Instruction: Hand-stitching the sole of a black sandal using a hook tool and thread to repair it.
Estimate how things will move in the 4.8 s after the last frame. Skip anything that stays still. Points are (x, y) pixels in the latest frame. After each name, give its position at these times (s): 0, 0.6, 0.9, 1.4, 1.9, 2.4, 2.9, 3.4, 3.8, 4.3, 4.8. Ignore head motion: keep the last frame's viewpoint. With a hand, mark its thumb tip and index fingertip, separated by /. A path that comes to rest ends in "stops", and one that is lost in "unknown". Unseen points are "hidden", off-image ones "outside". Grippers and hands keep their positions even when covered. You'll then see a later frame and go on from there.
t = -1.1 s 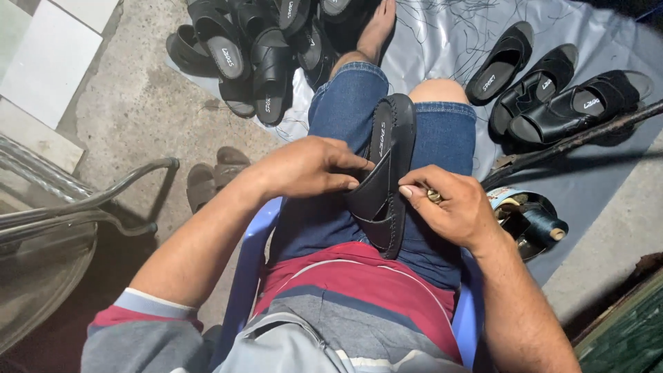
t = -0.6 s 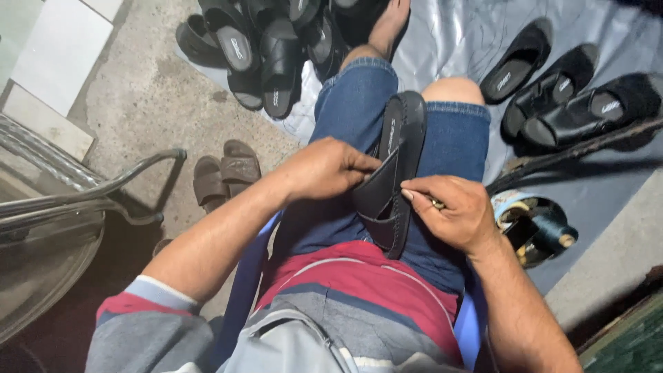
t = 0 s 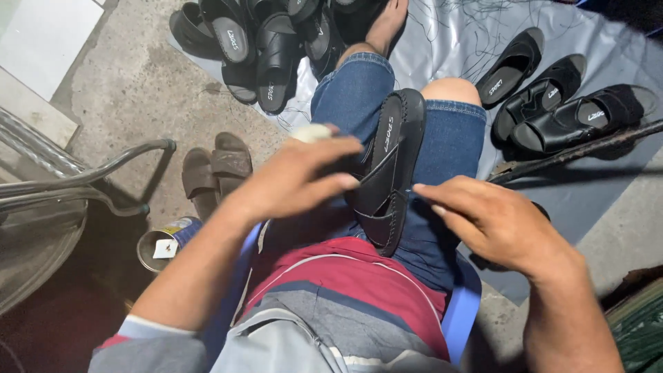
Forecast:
left hand: (346, 180)/(355, 147) (372, 185)/(369, 187) (370, 183)/(364, 191) (388, 210)/(396, 197) (385, 223)/(403, 199) (379, 223)/(397, 205) (377, 220)/(394, 205) (349, 196)/(358, 183) (319, 187)/(332, 176) (375, 165)/(383, 162) (373, 187)/(376, 166)
right hand: (443, 211)/(416, 189) (431, 191)/(402, 178) (431, 191)/(401, 179) (418, 205)/(407, 180) (426, 202)/(411, 184) (416, 194)/(406, 188) (407, 191)/(406, 185) (408, 194)/(403, 184) (411, 199)/(406, 183) (412, 197)/(405, 181) (411, 201)/(401, 189)

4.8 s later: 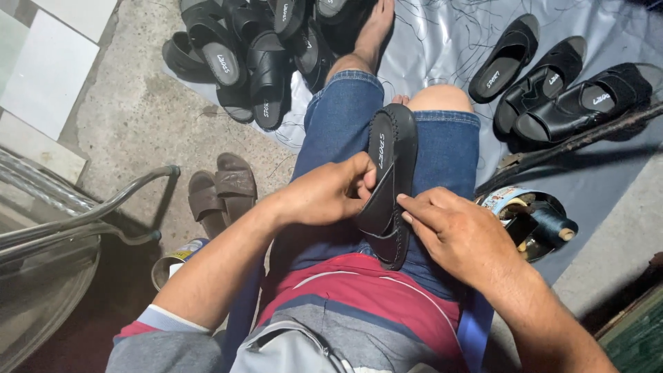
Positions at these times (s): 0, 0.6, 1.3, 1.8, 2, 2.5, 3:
brass-collared stitching hook tool: hidden hidden (416, 221) (460, 203) (479, 196) (457, 196) (455, 211)
left hand: (369, 206)/(369, 185) (399, 223)/(410, 190) (383, 229)/(389, 226) (369, 233)/(378, 225) (357, 202)/(373, 183) (267, 133)/(284, 163) (365, 199)/(377, 180)
right hand: (408, 218)/(396, 205) (460, 234)/(431, 200) (411, 226)/(416, 216) outside (442, 218)/(441, 189) (433, 190)/(427, 182) (427, 207)/(411, 201)

